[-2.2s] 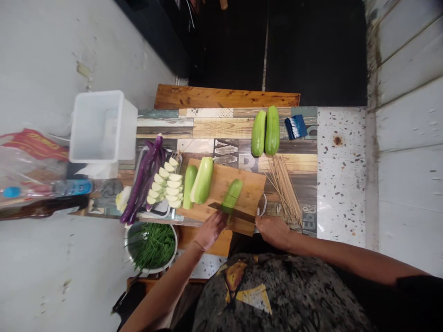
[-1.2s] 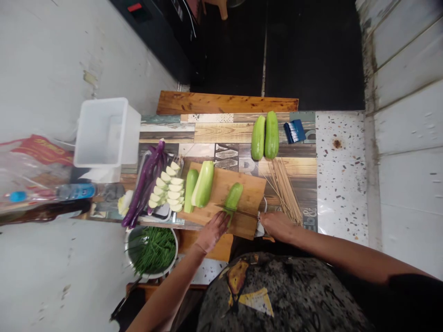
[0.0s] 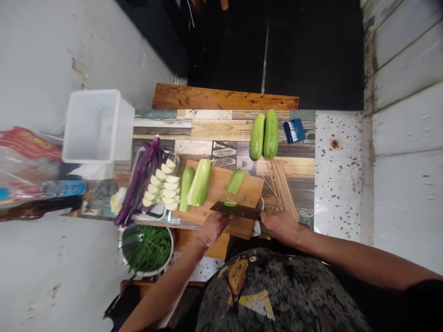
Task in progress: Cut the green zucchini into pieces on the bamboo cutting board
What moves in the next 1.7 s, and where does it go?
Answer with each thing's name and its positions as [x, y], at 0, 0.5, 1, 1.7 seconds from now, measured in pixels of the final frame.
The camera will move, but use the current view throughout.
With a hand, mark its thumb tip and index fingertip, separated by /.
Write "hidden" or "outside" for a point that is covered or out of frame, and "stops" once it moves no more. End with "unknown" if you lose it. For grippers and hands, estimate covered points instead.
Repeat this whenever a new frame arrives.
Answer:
cleaver: [237, 210] [243, 203] [249, 211] [241, 210]
zucchini slice: [230, 203] [230, 193] [233, 160] [234, 161]
left hand: [227, 220]/[229, 220] [230, 195]/[232, 189] [232, 164]/[235, 162] [230, 220]/[233, 217]
right hand: [269, 222]/[266, 222] [273, 205]/[266, 200] [277, 220]/[276, 218] [273, 222]/[269, 222]

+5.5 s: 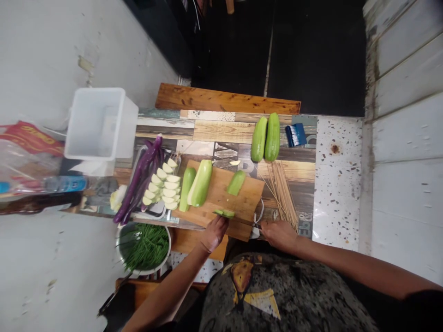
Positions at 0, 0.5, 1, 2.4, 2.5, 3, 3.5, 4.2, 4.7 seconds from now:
cleaver: hidden [241, 211] [241, 212] [261, 176] [265, 170] [272, 162] [272, 166] [243, 213] [245, 199]
green zucchini half, skin side up: [236, 183] [236, 183] [236, 183] [236, 183] [246, 170] [235, 155] stops
bunch of zucchini slices: [224, 213] [229, 205] [231, 205] [239, 169] [243, 162] [249, 160] [245, 162] [240, 166] [240, 166]
left hand: [225, 226]/[231, 222] [227, 221]/[233, 215] [229, 218]/[233, 215] [245, 195]/[248, 184] [245, 185]/[249, 177] [231, 154]/[233, 147] [246, 163]/[250, 154] [211, 176]/[201, 164] [206, 176]/[201, 157]

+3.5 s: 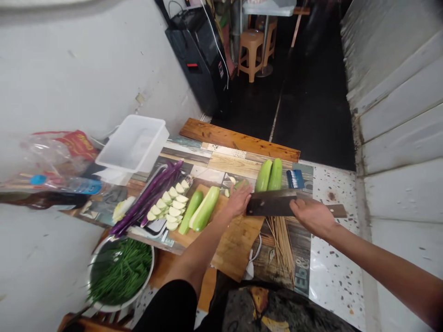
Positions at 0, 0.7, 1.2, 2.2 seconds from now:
cleaver: [273, 203] [240, 246] [244, 231] [252, 205]
left hand: [250, 196]/[254, 189] [216, 202]/[210, 189] [212, 202]/[211, 184] [214, 206]/[214, 184]
right hand: [303, 208]/[297, 209] [271, 257]/[267, 256] unknown

